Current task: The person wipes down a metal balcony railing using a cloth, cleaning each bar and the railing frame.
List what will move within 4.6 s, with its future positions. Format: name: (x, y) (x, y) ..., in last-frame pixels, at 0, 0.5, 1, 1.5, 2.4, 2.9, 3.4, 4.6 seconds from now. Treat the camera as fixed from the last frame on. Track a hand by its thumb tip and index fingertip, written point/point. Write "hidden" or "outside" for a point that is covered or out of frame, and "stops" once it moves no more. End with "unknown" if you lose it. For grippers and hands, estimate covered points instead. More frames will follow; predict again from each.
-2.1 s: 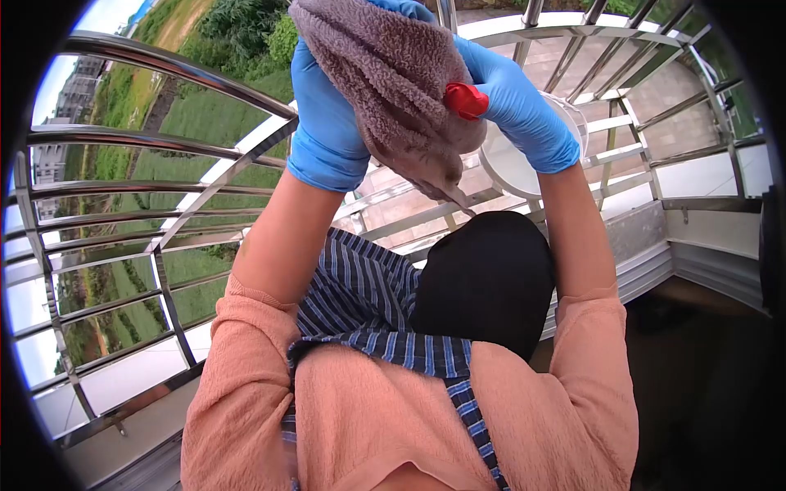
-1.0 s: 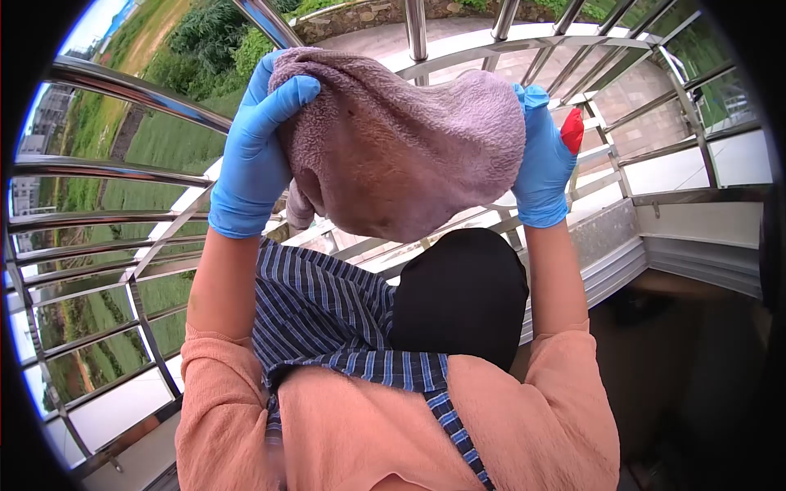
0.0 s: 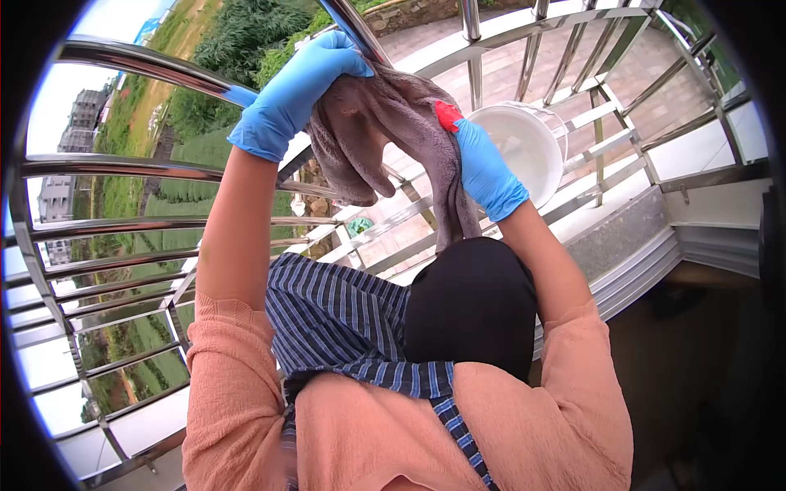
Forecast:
mauve-gray cleaning cloth: (391, 123) (376, 135) (381, 135) (399, 162) (410, 110) (447, 115) (487, 79) (454, 109)
left hand: (369, 58)/(368, 58) (369, 33)/(359, 32) (368, 63)/(359, 56) (352, 134)/(346, 132) (382, 146)/(377, 147) (391, 135)/(392, 146) (468, 79)/(467, 92) (404, 153)/(406, 164)
right hand: (447, 113)/(424, 121) (395, 80)/(379, 93) (423, 130)/(401, 145) (417, 51)/(412, 57) (383, 17)/(399, 21) (488, 12)/(505, 19) outside (475, 29)/(497, 31)

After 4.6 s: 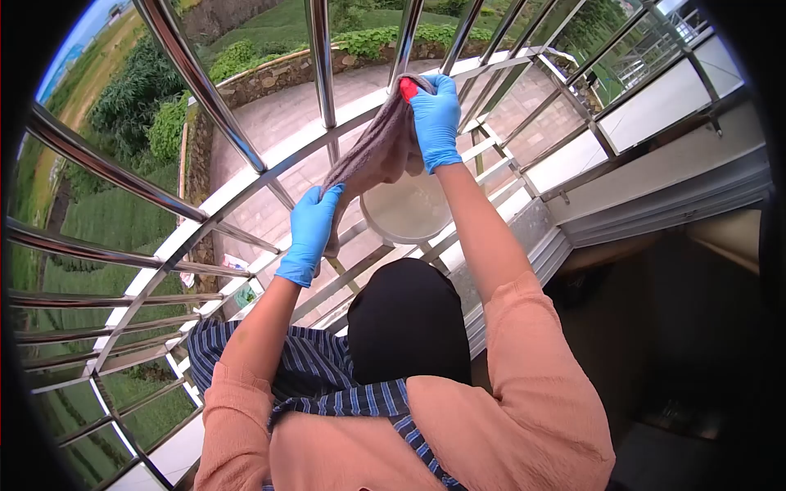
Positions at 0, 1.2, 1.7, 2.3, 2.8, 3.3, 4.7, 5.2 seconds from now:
mauve-gray cleaning cloth: (381, 150) (467, 87) (409, 84) (357, 173) (347, 162) (355, 170) (330, 198) (289, 229)
left hand: (336, 189)/(334, 200) (319, 147)/(321, 107) (218, 207)/(198, 178) (175, 252)/(159, 230) (146, 250)/(125, 234) (111, 292)/(88, 277) (154, 222)/(145, 209) (84, 281)/(95, 236)
right hand: (405, 86)/(418, 88) (477, 67)/(483, 56) (427, 67)/(433, 56) (389, 149)/(375, 140) (351, 141)/(341, 133) (383, 165)/(368, 141) (347, 164)/(339, 152) (294, 203)/(288, 201)

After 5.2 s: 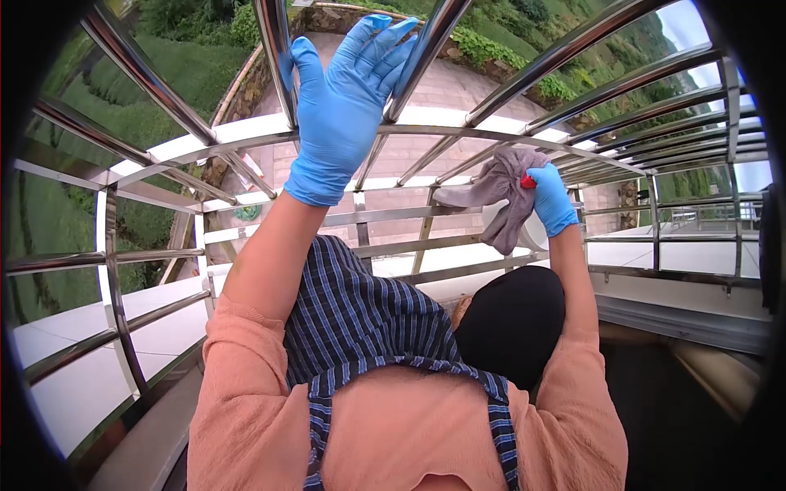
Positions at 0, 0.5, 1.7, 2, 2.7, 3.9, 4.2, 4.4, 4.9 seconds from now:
mauve-gray cleaning cloth: (504, 187) (449, 168) (450, 186) (391, 176) (406, 181) (322, 155) (315, 154) (316, 151) (442, 190)
left hand: (303, 40)/(376, 18) (296, 54)/(365, 34) (353, 46)/(430, 55) (346, 45)/(423, 57) (342, 48)/(413, 61) (389, 71)/(408, 83) (424, 87)/(408, 86) (422, 80)/(415, 88) (426, 82)/(429, 77)
right hand: (525, 172)/(523, 168) (482, 147)/(480, 134) (466, 168)/(459, 165) (416, 159)/(407, 153) (422, 192)/(416, 152) (338, 170)/(331, 158) (295, 171)/(298, 166) (298, 192)/(298, 176) (479, 173)/(471, 170)

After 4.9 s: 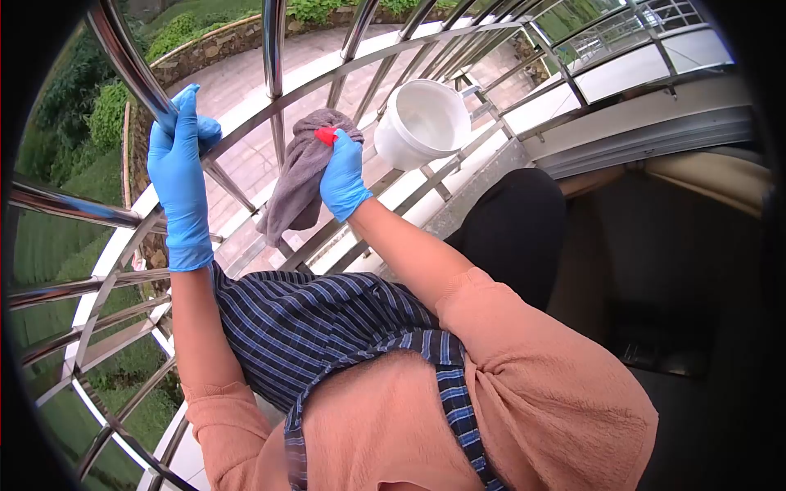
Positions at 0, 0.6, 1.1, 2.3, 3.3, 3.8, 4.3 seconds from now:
mauve-gray cleaning cloth: (301, 172) (332, 123) (355, 93) (480, 41) (460, 63) (452, 55) (443, 62)

